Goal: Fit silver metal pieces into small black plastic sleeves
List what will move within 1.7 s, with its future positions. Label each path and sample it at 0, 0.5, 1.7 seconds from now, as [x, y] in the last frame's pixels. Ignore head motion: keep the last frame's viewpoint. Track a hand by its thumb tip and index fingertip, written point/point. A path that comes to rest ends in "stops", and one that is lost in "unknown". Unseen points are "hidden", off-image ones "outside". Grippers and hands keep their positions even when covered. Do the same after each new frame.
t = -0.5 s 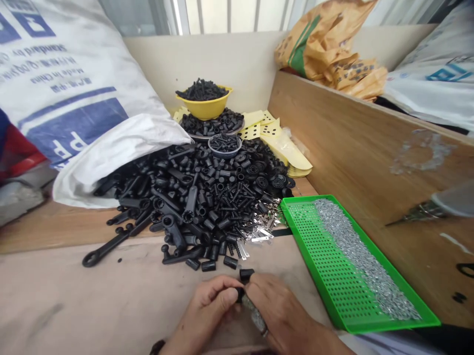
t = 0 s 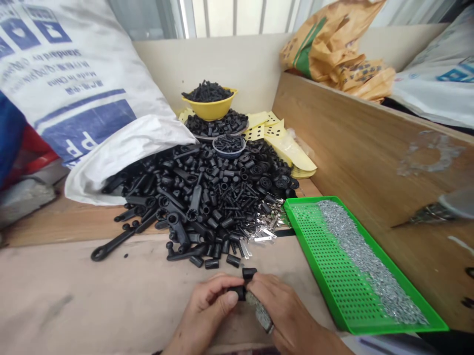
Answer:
left hand: [238, 294]/[244, 285] [236, 301]/[250, 290] [240, 278]/[246, 275]
right hand: [265, 301]/[244, 295] [256, 299]/[244, 306] [258, 259]/[243, 257]

